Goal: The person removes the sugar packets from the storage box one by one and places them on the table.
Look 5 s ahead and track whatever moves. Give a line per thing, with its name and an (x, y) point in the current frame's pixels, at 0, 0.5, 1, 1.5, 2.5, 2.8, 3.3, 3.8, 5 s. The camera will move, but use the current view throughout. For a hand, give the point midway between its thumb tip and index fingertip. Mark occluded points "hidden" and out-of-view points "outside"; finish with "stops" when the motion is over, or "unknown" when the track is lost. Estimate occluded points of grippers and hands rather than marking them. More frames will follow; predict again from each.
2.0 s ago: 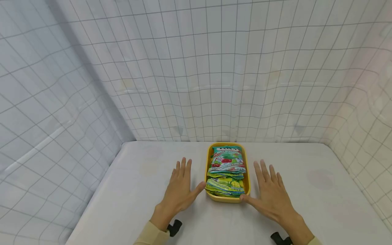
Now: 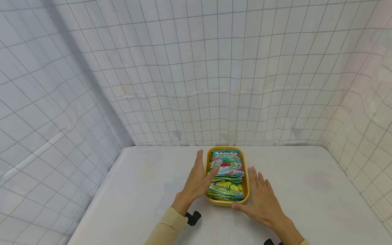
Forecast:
left hand: (203, 157) (205, 154) (208, 154) (212, 155) (215, 159) stops

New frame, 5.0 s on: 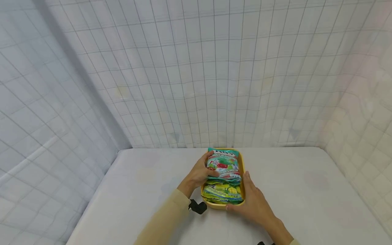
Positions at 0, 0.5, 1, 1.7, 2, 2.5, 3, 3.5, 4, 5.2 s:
teal Fox's candy packets: (224, 165) (219, 163) (213, 162) (193, 157) (188, 155) (182, 160) (184, 166) (187, 169) stops
left hand: (211, 161) (206, 161) (200, 160) (180, 158) (174, 157) (169, 162) (171, 167) (174, 169) (176, 170) (172, 163)

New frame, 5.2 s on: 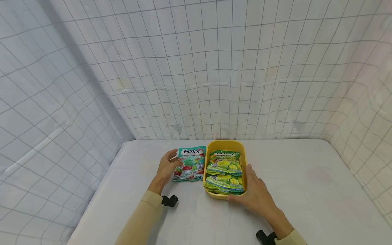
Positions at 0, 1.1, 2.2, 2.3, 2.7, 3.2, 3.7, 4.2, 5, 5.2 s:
left hand: (174, 155) (185, 149) (205, 152) (207, 152) (210, 155) (212, 156) (214, 157) stops

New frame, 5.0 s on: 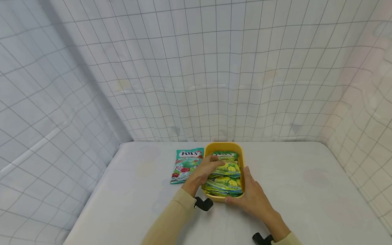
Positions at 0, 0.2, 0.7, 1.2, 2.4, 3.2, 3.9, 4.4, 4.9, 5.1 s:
green Fox's candy packets: (224, 165) (224, 165) (224, 165) (224, 165) (224, 165) (224, 165) (225, 160) (223, 158) (219, 158) (217, 158)
left hand: (215, 159) (214, 157) (212, 162) (215, 163) (216, 163) (216, 160) (214, 158) (211, 156) (207, 155) (204, 156)

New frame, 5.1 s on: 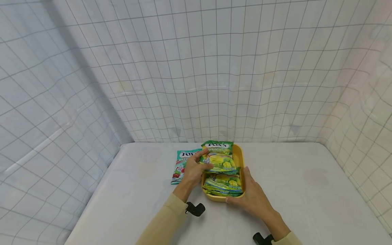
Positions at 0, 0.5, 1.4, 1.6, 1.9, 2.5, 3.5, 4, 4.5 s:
green Fox's candy packets: (217, 157) (208, 158) (189, 155) (184, 156) (177, 156) (166, 160) (157, 164) (160, 167) (160, 168)
left hand: (205, 156) (195, 157) (174, 156) (169, 157) (163, 158) (151, 163) (144, 165) (146, 168) (147, 169)

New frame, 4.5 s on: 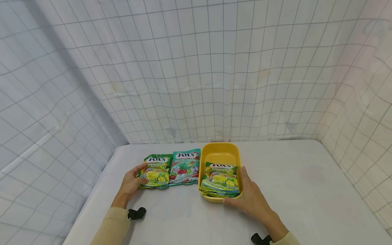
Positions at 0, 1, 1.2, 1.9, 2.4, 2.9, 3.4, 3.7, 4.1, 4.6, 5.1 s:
left hand: (142, 172) (143, 164) (147, 163) (157, 156) (166, 154) (173, 153) (182, 155) (185, 155) (189, 156) (198, 159) (203, 161)

